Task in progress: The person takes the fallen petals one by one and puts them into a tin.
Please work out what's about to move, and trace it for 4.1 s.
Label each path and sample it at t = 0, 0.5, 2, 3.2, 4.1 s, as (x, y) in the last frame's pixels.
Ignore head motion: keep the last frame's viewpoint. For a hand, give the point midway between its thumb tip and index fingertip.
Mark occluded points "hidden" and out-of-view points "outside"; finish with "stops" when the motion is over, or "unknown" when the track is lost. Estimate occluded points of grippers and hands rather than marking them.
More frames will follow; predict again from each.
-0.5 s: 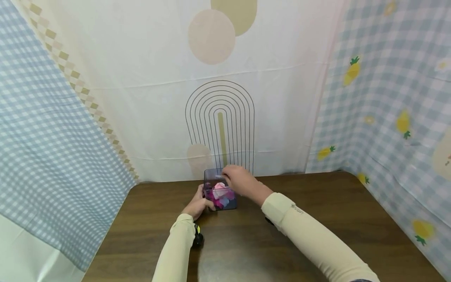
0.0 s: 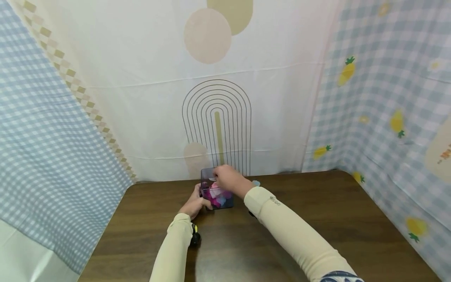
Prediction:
light blue petal: (256, 183) (256, 183) (254, 184) (250, 179) (214, 170)
right hand: (218, 179) (216, 180) (259, 187) (253, 181) (215, 171)

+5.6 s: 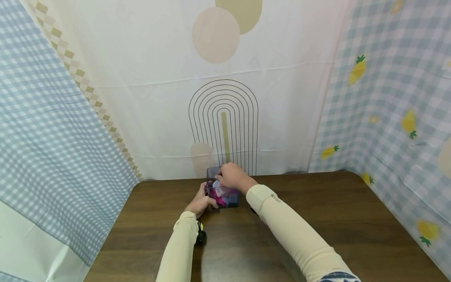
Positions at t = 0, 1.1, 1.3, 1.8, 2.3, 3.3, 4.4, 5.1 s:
white petal: (245, 191) (245, 191) (245, 191) (243, 186) (241, 182) (228, 170) (219, 183) (222, 184)
right hand: (218, 178) (252, 186) (251, 192) (249, 195) (248, 185) (233, 172) (220, 179) (237, 167)

